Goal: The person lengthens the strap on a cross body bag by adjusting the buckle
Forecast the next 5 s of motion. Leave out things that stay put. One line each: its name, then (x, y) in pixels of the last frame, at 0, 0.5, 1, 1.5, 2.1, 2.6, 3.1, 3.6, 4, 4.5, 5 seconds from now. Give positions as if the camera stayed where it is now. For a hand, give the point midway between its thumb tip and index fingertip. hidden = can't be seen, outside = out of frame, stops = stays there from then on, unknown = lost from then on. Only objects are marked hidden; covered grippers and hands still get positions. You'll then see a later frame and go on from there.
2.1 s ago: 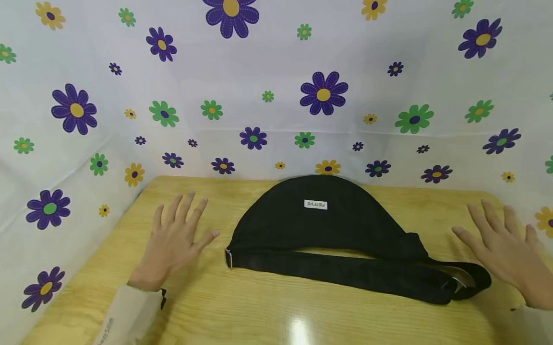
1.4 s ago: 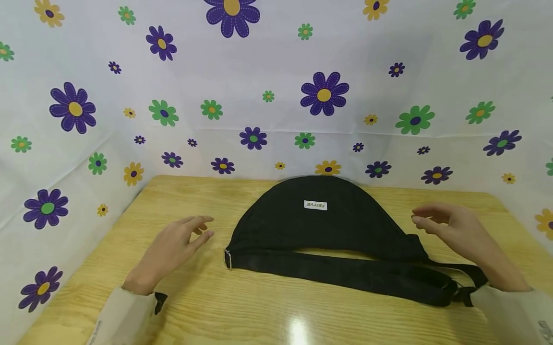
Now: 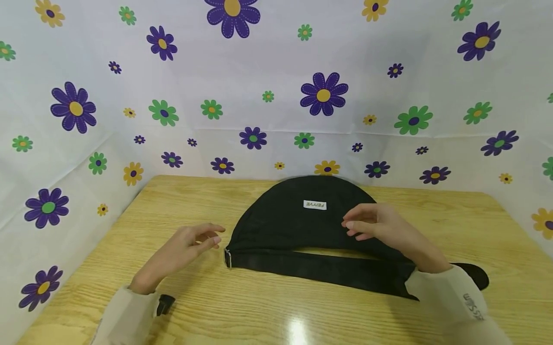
left hand: (226, 232) (225, 235) (226, 237) (226, 239) (228, 240) (228, 245) (237, 242) (241, 234) (242, 230) (245, 232) (248, 230)
right hand: (344, 220) (328, 223) (313, 229) (298, 233) (284, 240) (279, 243) (272, 245) (267, 244) (265, 240) (263, 235) (264, 231)

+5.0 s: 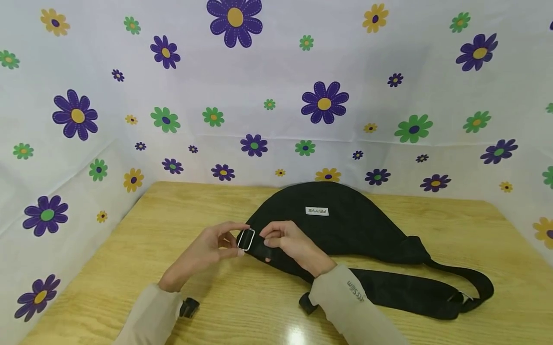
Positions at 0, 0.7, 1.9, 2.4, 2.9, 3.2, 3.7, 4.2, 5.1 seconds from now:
right hand: (264, 239) (259, 236) (268, 248) (263, 247) (260, 243) (272, 251) (266, 248) (264, 242) (265, 242)

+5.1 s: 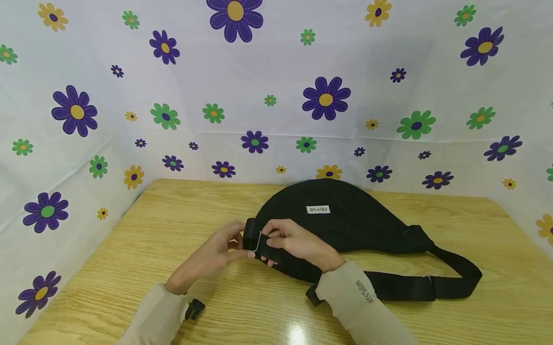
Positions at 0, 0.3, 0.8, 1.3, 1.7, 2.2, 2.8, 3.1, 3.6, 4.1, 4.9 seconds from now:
right hand: (266, 240) (266, 236) (283, 245) (274, 241) (266, 235) (263, 232) (254, 237) (251, 240) (251, 239) (254, 241) (264, 238)

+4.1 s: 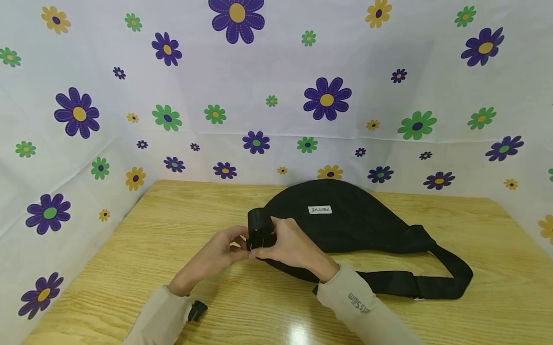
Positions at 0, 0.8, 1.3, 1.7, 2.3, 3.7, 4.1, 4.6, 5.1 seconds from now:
left hand: (257, 243) (257, 241) (255, 238) (255, 239) (255, 239) (252, 237) (252, 238) (268, 227) (310, 231)
right hand: (256, 242) (265, 239) (280, 239) (289, 240) (305, 247) (331, 244) (337, 248) (332, 245) (332, 244)

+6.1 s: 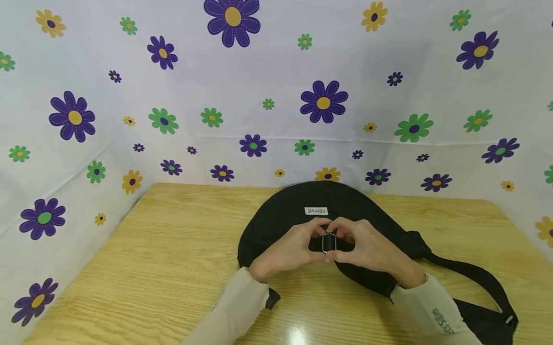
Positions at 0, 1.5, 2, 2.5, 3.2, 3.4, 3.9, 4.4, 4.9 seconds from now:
right hand: (328, 242) (346, 246) (335, 240) (344, 249) (339, 243) (338, 241) (342, 248) (343, 247) (341, 242)

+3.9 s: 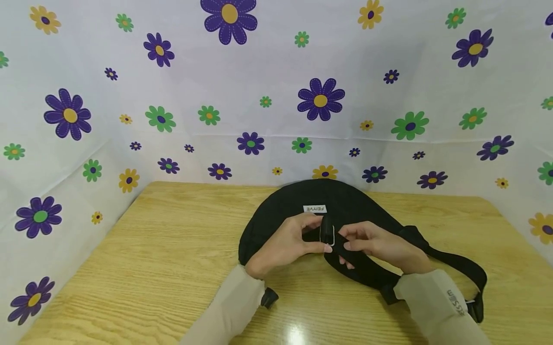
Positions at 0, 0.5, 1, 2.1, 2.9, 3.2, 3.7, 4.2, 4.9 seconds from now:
left hand: (333, 235) (331, 235) (332, 239) (333, 233) (333, 238) (330, 235) (329, 232) (328, 238) (315, 240)
right hand: (339, 245) (341, 244) (338, 239) (342, 245) (334, 231) (331, 231) (323, 231) (330, 237) (354, 240)

